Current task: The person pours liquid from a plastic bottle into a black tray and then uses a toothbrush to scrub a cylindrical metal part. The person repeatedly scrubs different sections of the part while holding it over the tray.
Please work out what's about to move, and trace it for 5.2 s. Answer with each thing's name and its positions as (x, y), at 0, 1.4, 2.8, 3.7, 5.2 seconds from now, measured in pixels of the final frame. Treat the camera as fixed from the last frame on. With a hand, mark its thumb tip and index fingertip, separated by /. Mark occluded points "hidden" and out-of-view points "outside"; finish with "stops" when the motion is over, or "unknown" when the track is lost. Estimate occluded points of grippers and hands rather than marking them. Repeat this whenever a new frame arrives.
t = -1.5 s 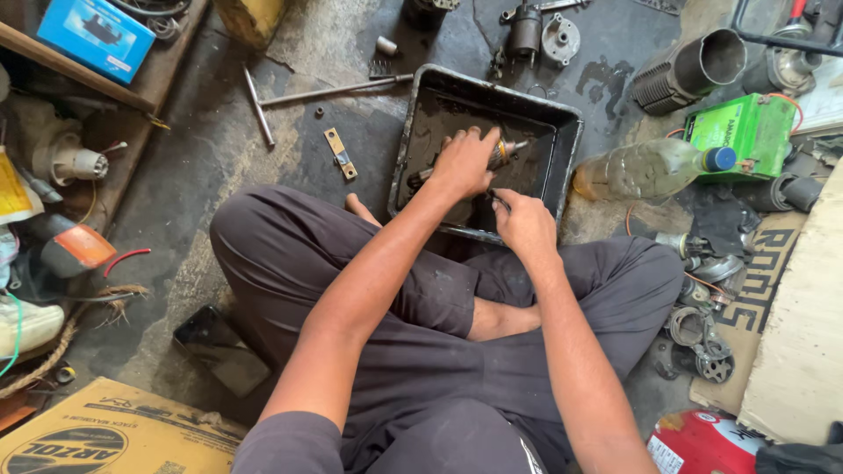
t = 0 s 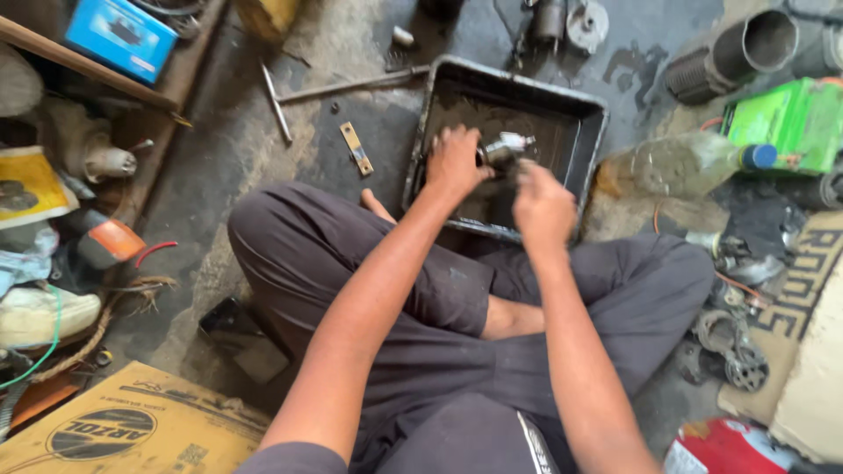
toothbrush: (523, 171) (504, 172) (515, 177) (525, 164) (522, 171)

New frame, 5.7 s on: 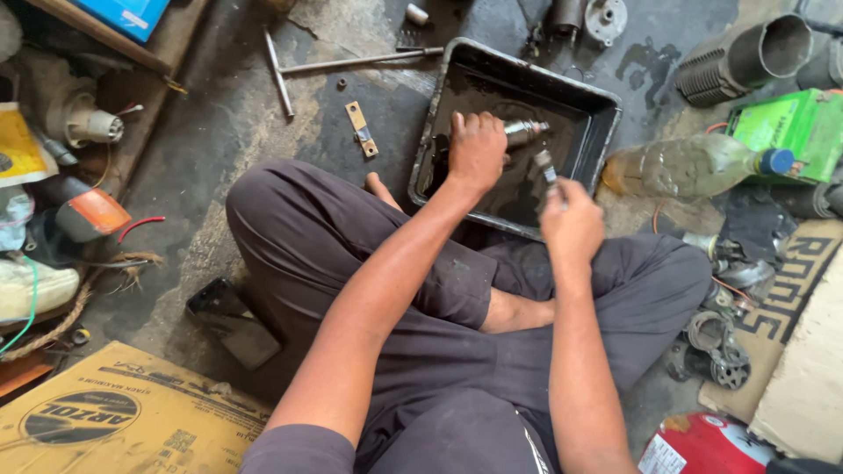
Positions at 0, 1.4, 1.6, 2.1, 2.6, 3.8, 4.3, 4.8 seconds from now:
cylindrical metal motor armature: (494, 137) (499, 148) (496, 154) (493, 150) (492, 142) (491, 146) (497, 149) (498, 158)
toothbrush: (553, 183) (543, 168) (546, 162) (557, 164) (521, 174) (547, 160) (524, 202) (552, 171)
left hand: (505, 158)/(490, 126) (509, 169)/(490, 135) (514, 170)/(489, 133) (503, 169)/(488, 135) (506, 164)/(496, 130) (508, 167)/(497, 131) (512, 174)/(494, 134) (512, 179)/(492, 138)
right hand: (544, 187)/(548, 177) (535, 178)/(537, 164) (542, 173)/(541, 160) (549, 175)/(550, 162) (533, 184)/(535, 169) (539, 173)/(539, 160) (537, 203)/(538, 195) (542, 187)/(542, 172)

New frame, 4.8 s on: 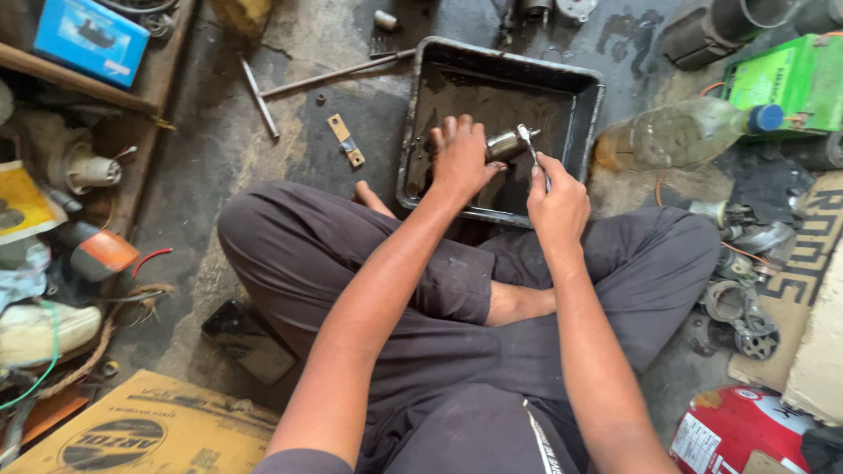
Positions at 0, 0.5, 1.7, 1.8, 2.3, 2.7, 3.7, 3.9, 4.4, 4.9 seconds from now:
toothbrush: (535, 155) (536, 158) (547, 186) (532, 185) (538, 154) (544, 170) (542, 156) (538, 193) (542, 167) (528, 154)
left hand: (501, 168)/(475, 130) (500, 169)/(474, 140) (485, 156)/(483, 126) (495, 159)/(483, 123) (496, 155)/(488, 120) (486, 150)/(490, 116) (495, 169)/(495, 137) (493, 156)/(492, 126) (498, 166)/(488, 134) (499, 167)/(487, 134)
right hand: (527, 172)/(526, 158) (529, 173)/(528, 158) (549, 185)/(552, 178) (546, 191)/(547, 183) (536, 154)/(537, 139) (541, 163)/(541, 150) (542, 161)/(545, 148) (542, 197)/(543, 185) (543, 175)/(547, 161) (527, 172)/(534, 155)

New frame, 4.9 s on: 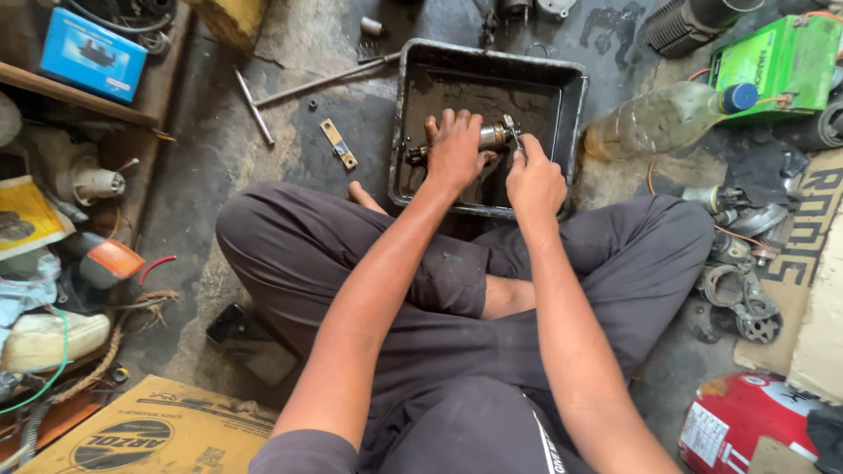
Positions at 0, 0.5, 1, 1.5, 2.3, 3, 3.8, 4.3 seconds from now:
toothbrush: (518, 144) (507, 184) (511, 133) (535, 160) (515, 136) (513, 135) (515, 139) (510, 133)
right hand: (518, 161)/(523, 145) (517, 179)/(515, 166) (517, 144)/(518, 133) (531, 157)/(532, 149) (517, 143)/(518, 134) (516, 140)/(518, 128) (518, 145)/(521, 134) (513, 137)/(515, 128)

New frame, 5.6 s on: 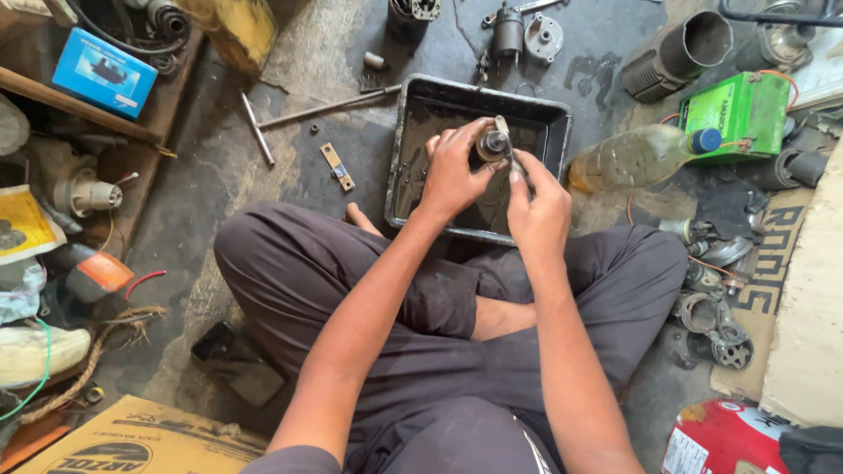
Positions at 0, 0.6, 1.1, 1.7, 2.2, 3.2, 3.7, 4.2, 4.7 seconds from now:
cylindrical metal motor armature: (481, 147) (477, 135) (482, 142) (468, 134) (476, 142) (491, 144) (480, 143) stops
toothbrush: (511, 154) (497, 200) (514, 154) (522, 186) (518, 184) (516, 146) (498, 209) (507, 146) (516, 148)
left hand: (501, 170)/(488, 125) (504, 156)/(492, 116) (504, 157)/(488, 119) (488, 152)/(472, 105) (501, 154)/(486, 116) (504, 160)/(494, 119) (505, 156)/(482, 120) (496, 160)/(482, 102) (507, 166)/(491, 119)
right hand: (516, 177)/(520, 157) (505, 206)/(502, 195) (518, 175)/(521, 153) (524, 189)/(524, 175) (521, 195)/(521, 177) (523, 173)/(525, 153) (499, 213)/(497, 204) (514, 171)/(516, 148) (525, 173)/(526, 154)

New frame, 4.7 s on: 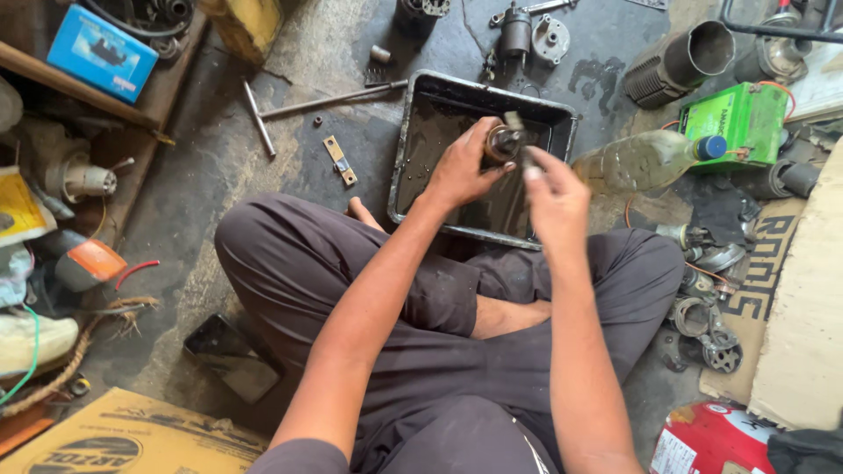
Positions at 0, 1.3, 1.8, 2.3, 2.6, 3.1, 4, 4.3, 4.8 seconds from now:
cylindrical metal motor armature: (493, 146) (458, 192) (458, 182) (452, 176) (467, 177) (467, 176) (469, 178) (469, 181) (472, 184)
toothbrush: (524, 149) (512, 195) (516, 175) (526, 194) (531, 191) (534, 176) (521, 172) (522, 176) (526, 185)
left hand: (514, 166)/(501, 119) (478, 199)/(476, 164) (485, 191)/(484, 156) (467, 197)/(451, 166) (472, 188)/(481, 164) (486, 191)/(482, 158) (493, 195)/(474, 169) stops
right hand: (532, 174)/(533, 155) (514, 195)/(512, 179) (516, 183)/(516, 170) (529, 202)/(530, 191) (533, 199)/(536, 186) (531, 187)/(533, 176) (528, 181)/(527, 172) (526, 184)/(525, 174) (526, 191)/(527, 180)

